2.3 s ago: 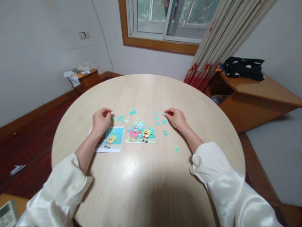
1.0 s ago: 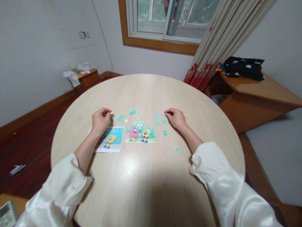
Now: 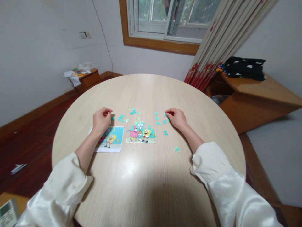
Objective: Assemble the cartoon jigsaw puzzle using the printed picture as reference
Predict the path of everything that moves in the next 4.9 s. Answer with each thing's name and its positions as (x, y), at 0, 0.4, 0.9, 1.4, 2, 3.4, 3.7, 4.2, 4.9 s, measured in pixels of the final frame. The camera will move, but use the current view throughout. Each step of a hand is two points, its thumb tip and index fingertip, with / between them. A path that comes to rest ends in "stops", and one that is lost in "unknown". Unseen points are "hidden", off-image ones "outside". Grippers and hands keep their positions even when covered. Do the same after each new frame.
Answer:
teal jigsaw piece: (165, 114) (166, 114) (147, 111) (141, 113) (135, 114) (137, 116) (139, 115) (150, 114) (151, 117)
left hand: (109, 113)/(113, 112) (109, 113)/(113, 112) (110, 113)/(114, 113) (114, 113)/(116, 112) (112, 112)/(114, 112) (122, 121)/(125, 119) (122, 122)/(124, 121) (121, 117)/(122, 117) (152, 119)/(151, 120)
right hand: (166, 114)/(164, 114) (164, 112)/(166, 113) (146, 110)/(146, 109) (142, 112)/(140, 113) (136, 114)/(135, 114) (138, 115)/(137, 115) (140, 114)/(139, 115) (151, 114)/(150, 114) (151, 118)/(151, 117)

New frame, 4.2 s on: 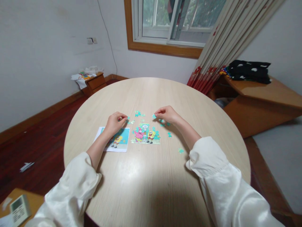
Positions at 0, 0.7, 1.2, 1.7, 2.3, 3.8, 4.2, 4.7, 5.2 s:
teal jigsaw piece: (162, 125) (162, 125) (162, 125) (160, 125) (155, 123) (175, 118) hidden hidden hidden
left hand: (126, 118)/(128, 119) (156, 121)/(155, 122) (152, 117)/(151, 120) (151, 117)/(149, 120) stops
right hand: (155, 116)/(154, 116) (155, 120)/(155, 120) (161, 127)/(160, 125) (160, 126)/(159, 125) (154, 122)/(156, 122) (174, 118)/(172, 118) (169, 123)/(166, 121) (171, 123)/(167, 121) (168, 125)/(166, 124)

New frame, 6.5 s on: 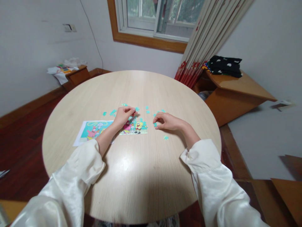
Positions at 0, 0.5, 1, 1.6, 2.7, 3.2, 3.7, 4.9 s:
teal jigsaw piece: (155, 125) (154, 122) (156, 119) stops
teal jigsaw piece: hidden hidden hidden (170, 118) (168, 117) (164, 115) (149, 114) (137, 118)
right hand: (156, 128)/(154, 125) (154, 126)/(152, 122) (158, 118)/(153, 115) (170, 121)/(170, 118) (168, 119)/(167, 118) (164, 117)/(163, 113) (147, 114)/(147, 113) (137, 119)/(135, 120)

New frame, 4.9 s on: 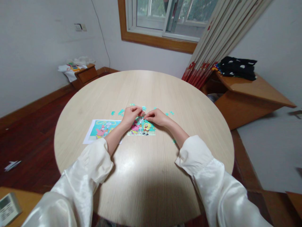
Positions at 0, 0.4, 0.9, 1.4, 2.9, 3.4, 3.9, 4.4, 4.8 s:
teal jigsaw piece: (144, 108) (144, 108) (144, 108) (144, 108) (146, 110) (152, 102) (155, 104) (161, 103) (161, 104)
left hand: (145, 107)/(142, 111) (144, 107)/(143, 111) (144, 108)/(142, 112) (144, 108)/(142, 111) (145, 108)/(144, 112) (145, 108)/(145, 109) (143, 108)/(143, 110) (140, 106)/(142, 108) (140, 124)/(144, 120)
right hand: (145, 120)/(143, 121) (145, 120)/(143, 121) (145, 120)/(144, 118) (147, 116)/(145, 117) (147, 110)/(147, 105) (151, 103)/(151, 100) (153, 105)/(154, 104) (159, 104)/(160, 102) (168, 114)/(168, 113)

